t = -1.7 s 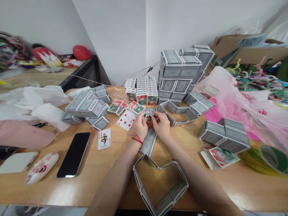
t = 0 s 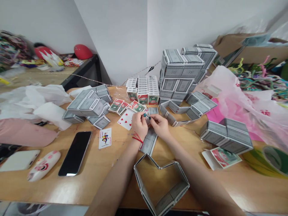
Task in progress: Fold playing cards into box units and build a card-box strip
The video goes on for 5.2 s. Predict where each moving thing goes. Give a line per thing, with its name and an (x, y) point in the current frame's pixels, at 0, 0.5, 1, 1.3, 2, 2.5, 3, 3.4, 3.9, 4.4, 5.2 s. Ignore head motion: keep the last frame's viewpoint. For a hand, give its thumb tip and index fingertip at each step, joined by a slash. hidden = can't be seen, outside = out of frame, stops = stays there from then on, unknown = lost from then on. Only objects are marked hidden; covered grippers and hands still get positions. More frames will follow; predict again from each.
folded playing card: (148, 119) (147, 118) (147, 119) (147, 119) (153, 116) (153, 117) (154, 117) (152, 117) stops
left hand: (144, 116)/(145, 115) (143, 116)/(144, 115) (141, 114)/(142, 113) (143, 115)/(144, 114) (149, 119)/(149, 110) (149, 120)/(149, 110) (148, 120)/(150, 110) (150, 118)/(150, 113) (147, 117)/(149, 115) (145, 120)/(150, 114) (145, 117)/(147, 115)
right hand: (151, 120)/(148, 118) (152, 121)/(147, 118) (151, 121)/(147, 117) (151, 118)/(150, 117) (158, 115)/(156, 115) (158, 114)/(156, 114) (159, 114)/(157, 113) (157, 115)/(154, 115) stops

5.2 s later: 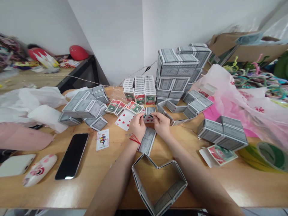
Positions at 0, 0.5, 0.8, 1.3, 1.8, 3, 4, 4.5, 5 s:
folded playing card: (149, 119) (150, 118) (150, 119) (149, 118) (148, 117) (148, 118) (150, 118) (150, 117) (153, 113)
left hand: (142, 117)/(144, 115) (144, 118)/(146, 113) (145, 117)/(147, 115) (145, 118)/(147, 113) (144, 116)/(145, 112) (142, 115)/(143, 115) (143, 116)/(142, 114) (138, 115)/(138, 115) (140, 114)/(139, 114)

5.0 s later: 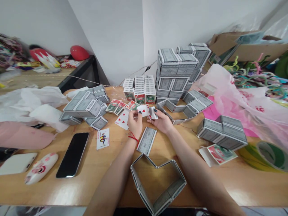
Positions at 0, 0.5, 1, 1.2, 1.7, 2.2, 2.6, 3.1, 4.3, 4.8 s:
folded playing card: (143, 110) (146, 117) (148, 118) stops
left hand: (140, 113)/(138, 114) (151, 120)/(149, 115) (155, 122)/(150, 122) (153, 122)/(147, 121) (150, 119)/(148, 110) (154, 121)/(149, 109) stops

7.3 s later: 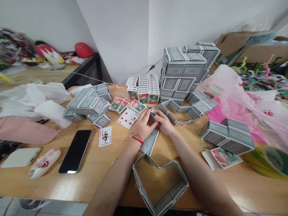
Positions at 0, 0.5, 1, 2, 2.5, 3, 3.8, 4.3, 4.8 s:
folded playing card: (152, 117) (152, 117) (153, 117) (153, 118) (153, 119) (153, 115) (154, 115) (154, 116) (148, 113)
left hand: (156, 122)/(152, 109) (156, 121)/(152, 110) (157, 122)/(152, 109) (156, 122)/(154, 110) (157, 123)/(156, 110) (158, 121)/(150, 107) (148, 113)/(147, 108) (150, 117)/(154, 116) (152, 119)/(153, 112)
right hand: (155, 115)/(153, 113) (154, 116)/(154, 113) (155, 115)/(156, 112) (155, 115)/(155, 113) (155, 117)/(152, 113) (156, 117)/(156, 110) (152, 120)/(155, 108) (152, 122)/(154, 107) (154, 116)/(156, 107)

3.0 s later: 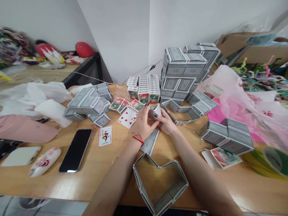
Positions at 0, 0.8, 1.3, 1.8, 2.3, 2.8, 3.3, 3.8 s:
folded playing card: (153, 115) (154, 115) (154, 116) (148, 112) (152, 115) (153, 115) (153, 117) (151, 116)
left hand: (158, 121)/(150, 106) (149, 113)/(147, 108) (150, 117)/(154, 116) (152, 119)/(153, 112) (156, 124)/(154, 113) (157, 125)/(155, 114) (156, 125)/(154, 114) (151, 122)/(149, 110)
right hand: (156, 116)/(156, 110) (152, 120)/(156, 108) (152, 122)/(154, 107) (154, 116)/(156, 107) (155, 116)/(155, 106) (155, 115)/(154, 107) (156, 116)/(152, 109) (155, 114)/(150, 114)

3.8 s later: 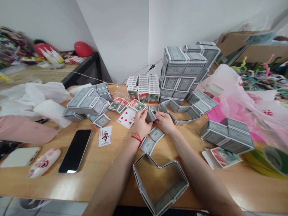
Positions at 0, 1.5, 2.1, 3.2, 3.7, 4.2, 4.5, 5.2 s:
left hand: (151, 122)/(149, 110) (151, 122)/(151, 111) (155, 124)/(154, 111) (151, 120)/(152, 109) (151, 121)/(155, 111) (150, 117)/(150, 109) (147, 114)/(148, 112) (148, 114)/(145, 120)
right hand: (154, 114)/(150, 114) (153, 115)/(151, 118) (154, 116)/(153, 120) (153, 116)/(153, 120) (152, 119)/(153, 120) (153, 115)/(153, 116) (148, 123)/(149, 117) (147, 125)/(149, 123)

